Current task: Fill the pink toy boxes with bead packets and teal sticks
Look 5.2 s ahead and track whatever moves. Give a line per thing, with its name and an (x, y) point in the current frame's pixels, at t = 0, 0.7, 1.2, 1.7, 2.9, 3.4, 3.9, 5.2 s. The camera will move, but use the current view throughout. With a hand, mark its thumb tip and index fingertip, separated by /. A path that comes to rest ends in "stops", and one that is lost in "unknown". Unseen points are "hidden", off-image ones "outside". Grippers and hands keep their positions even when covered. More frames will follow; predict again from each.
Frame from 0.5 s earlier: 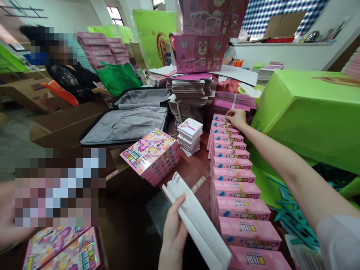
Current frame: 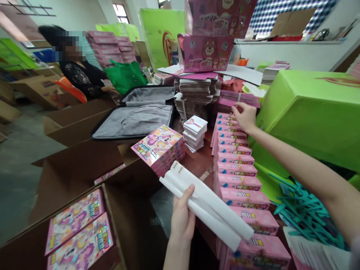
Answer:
white paper strips: (204, 204) outside outside stops
row of pink toy boxes: (236, 165) (236, 165) (233, 168) (231, 157) (232, 152) (233, 154) (234, 152) (231, 152)
pink toy box: (259, 251) (259, 251) (242, 247) (235, 230) (229, 202) (233, 207) (237, 205) (226, 205)
left hand: (192, 187)/(188, 181) outside/(210, 247) (241, 263)/(214, 226) (225, 245)/(207, 216) (224, 212)/(205, 190) (231, 215)/(211, 182) (205, 180)/(212, 163) (220, 217)/(211, 183)
right hand: (231, 112)/(230, 110) outside (258, 155)/(253, 152) (233, 119)/(233, 117) (240, 118)/(240, 119) (258, 194)/(253, 178) (263, 190)/(250, 175) unknown

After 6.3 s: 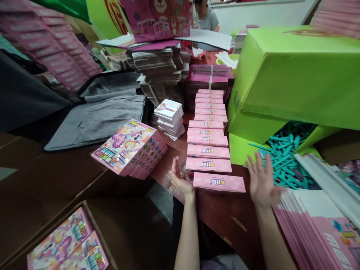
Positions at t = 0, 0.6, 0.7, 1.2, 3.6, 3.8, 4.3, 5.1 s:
row of pink toy boxes: (208, 133) (207, 134) (208, 134) (208, 134) (210, 128) stops
pink toy box: (219, 183) (212, 181) (213, 181) (204, 181) (206, 171) (212, 170) (210, 175) (206, 187)
left hand: (168, 170)/(173, 157) (185, 158)/(190, 152) (186, 159)/(189, 151) (168, 175)/(178, 148) (196, 129)/(194, 117) (195, 156)/(186, 132) (228, 202)/(200, 179) (235, 189)/(198, 165)
right hand: (272, 180)/(257, 152) (209, 187)/(213, 179) (210, 187)/(213, 179) (207, 193)/(220, 166) (200, 177)/(222, 167) (198, 177)/(223, 166) unknown

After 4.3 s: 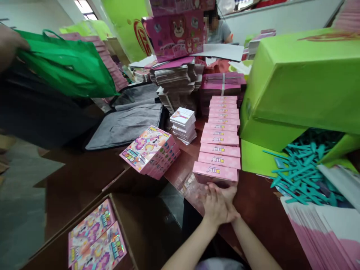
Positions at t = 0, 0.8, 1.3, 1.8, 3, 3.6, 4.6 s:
pink toy box: (220, 180) (216, 191) stops
left hand: (239, 210)/(211, 183) (246, 196)/(209, 170) (224, 191)/(206, 154) (222, 157)/(210, 139) (216, 165)/(206, 149) (214, 167)/(206, 151) (211, 162)/(206, 152)

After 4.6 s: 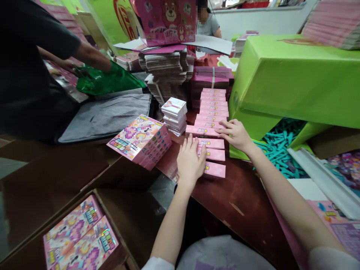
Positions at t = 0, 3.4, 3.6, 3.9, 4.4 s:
row of pink toy boxes: (210, 125) (215, 117) (213, 118) (212, 116) (213, 119)
pink toy box: (209, 170) hidden (203, 158) (204, 160) (205, 163)
left hand: (205, 146)/(200, 139) (246, 123)/(211, 118) (245, 114)/(213, 110) (246, 104)/(216, 103) (241, 97)/(216, 97)

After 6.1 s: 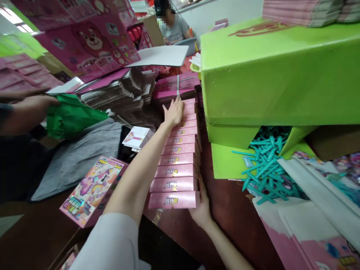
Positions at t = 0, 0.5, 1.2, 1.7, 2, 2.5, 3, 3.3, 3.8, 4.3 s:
row of pink toy boxes: (180, 143) (177, 149) (170, 159) (169, 164) (166, 163) (167, 161) (169, 158) (170, 157) (172, 164) (172, 163)
pink toy box: (173, 201) (180, 207) (157, 263) stops
left hand: (184, 108)/(184, 101) (162, 189)/(154, 169) (162, 199)/(149, 178) (161, 210)/(162, 188) (162, 209)/(164, 190) (162, 207)/(163, 188) (163, 199)/(162, 179) (164, 199)/(164, 176) (163, 217)/(164, 189) (163, 217)/(164, 189)
right hand: (190, 196)/(200, 178) (189, 213)/(202, 186) (176, 175)/(171, 169) (172, 173)/(173, 168) (167, 184)/(171, 170) (170, 183)/(172, 168) (176, 163)/(175, 160) (177, 159)/(178, 159) (178, 166)/(177, 154) (176, 141)/(178, 126)

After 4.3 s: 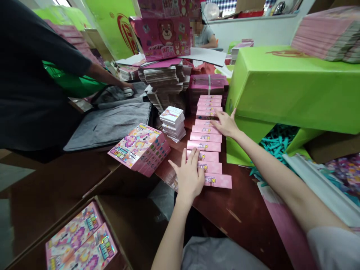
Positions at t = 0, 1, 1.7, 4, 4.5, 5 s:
row of pink toy boxes: (207, 133) (208, 134) (207, 133) (206, 145) (208, 139) (210, 141)
pink toy box: (213, 181) (213, 181) (212, 175) (194, 199) (202, 187) (209, 189)
left hand: (198, 168)/(200, 150) (198, 165)/(200, 148) (190, 177)/(206, 176) (199, 208)/(173, 200) (212, 197)/(182, 186) (212, 196)/(190, 179)
right hand: (212, 119)/(212, 110) (208, 106)/(213, 96) (203, 101)/(212, 99) unknown

